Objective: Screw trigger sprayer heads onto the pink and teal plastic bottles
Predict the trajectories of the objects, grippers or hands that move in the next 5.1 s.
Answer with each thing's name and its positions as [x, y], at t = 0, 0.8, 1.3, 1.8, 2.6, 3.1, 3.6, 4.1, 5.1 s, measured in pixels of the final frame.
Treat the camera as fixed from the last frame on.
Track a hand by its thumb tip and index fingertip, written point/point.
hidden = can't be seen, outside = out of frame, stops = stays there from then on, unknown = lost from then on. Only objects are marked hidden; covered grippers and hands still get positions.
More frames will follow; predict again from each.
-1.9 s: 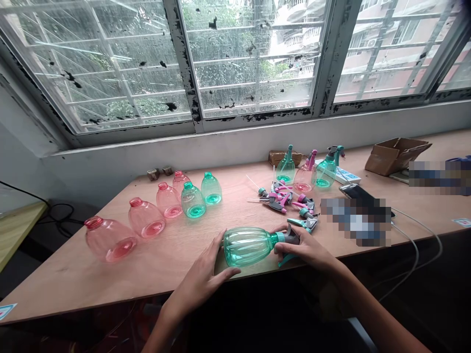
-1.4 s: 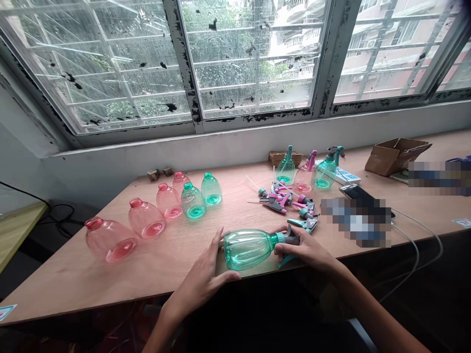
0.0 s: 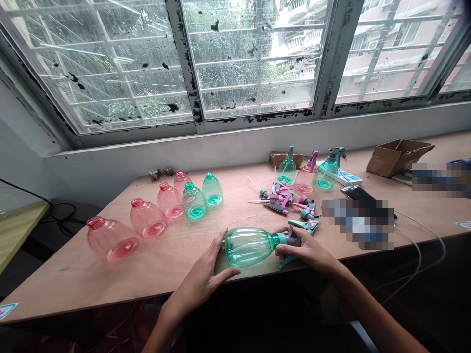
left hand: [237, 268]/[228, 229] [237, 268]/[229, 230] [237, 268]/[228, 230] [236, 270]/[223, 227] [231, 259]/[228, 231] [234, 263]/[228, 229] [235, 266]/[227, 229] [235, 262]/[228, 229] [237, 268]/[227, 229]

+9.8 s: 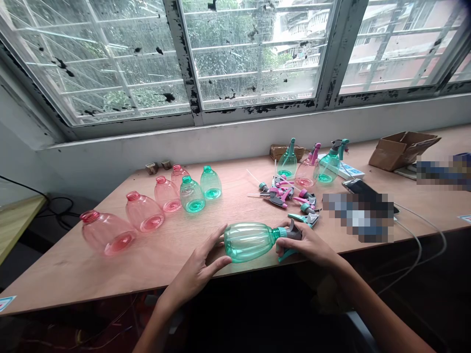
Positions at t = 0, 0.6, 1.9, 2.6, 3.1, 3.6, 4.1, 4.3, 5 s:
teal plastic bottle: [249, 241] [249, 242] [249, 243] [250, 245] [237, 262] [235, 268] [223, 267] [219, 252] [324, 179]
teal and grey trigger sprayer: [291, 234] [291, 234] [292, 236] [291, 237] [291, 264] [287, 282] [276, 266] [273, 248] [344, 151]
left hand: [229, 255]/[227, 225] [232, 257]/[228, 227] [233, 258]/[225, 224] [233, 262]/[235, 232] [226, 264]/[224, 234] [199, 255]/[221, 234] [196, 259]/[205, 242] [186, 244]/[204, 231] [238, 253]/[235, 229]
right hand: [278, 240]/[280, 233] [277, 240]/[280, 235] [278, 241]/[279, 235] [277, 242]/[278, 237] [271, 276]/[266, 254] [276, 288]/[266, 268] [265, 257]/[256, 260] [271, 258]/[260, 249] [341, 150]/[342, 159]

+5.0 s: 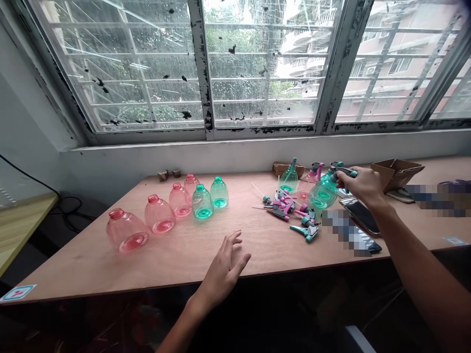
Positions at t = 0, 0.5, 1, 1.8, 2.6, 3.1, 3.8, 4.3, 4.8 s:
teal plastic bottle: [219, 193] [219, 193] [222, 195] [237, 234] [249, 235] [255, 240] [253, 241] [253, 241] [251, 244]
teal and grey trigger sprayer: [308, 232] [308, 232] [308, 232] [304, 234] [321, 235] [336, 236] [294, 236] stops
left hand: [247, 254]/[245, 233] [251, 259]/[250, 237] [230, 182]/[225, 171] [250, 249]/[228, 222] [248, 253]/[240, 222] [250, 257]/[246, 224] [251, 259]/[241, 222] [251, 256]/[238, 222] [248, 250]/[238, 225]

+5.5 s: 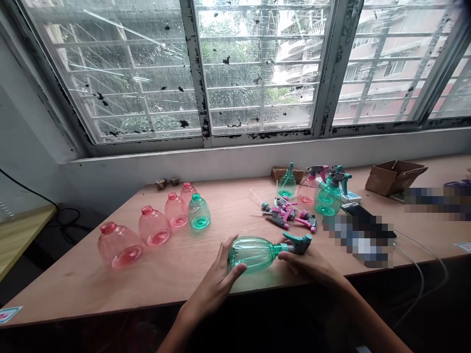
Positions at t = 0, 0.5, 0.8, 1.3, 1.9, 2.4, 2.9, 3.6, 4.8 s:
teal plastic bottle: [252, 254] [254, 262] [253, 261] [253, 266] [253, 264] stops
left hand: [244, 263]/[239, 236] [254, 289]/[239, 236] [249, 274]/[235, 234] [242, 264]/[231, 231] [240, 261]/[232, 233] [245, 270]/[236, 235] [252, 289]/[236, 235] [246, 275]/[235, 234] [247, 272]/[237, 235]

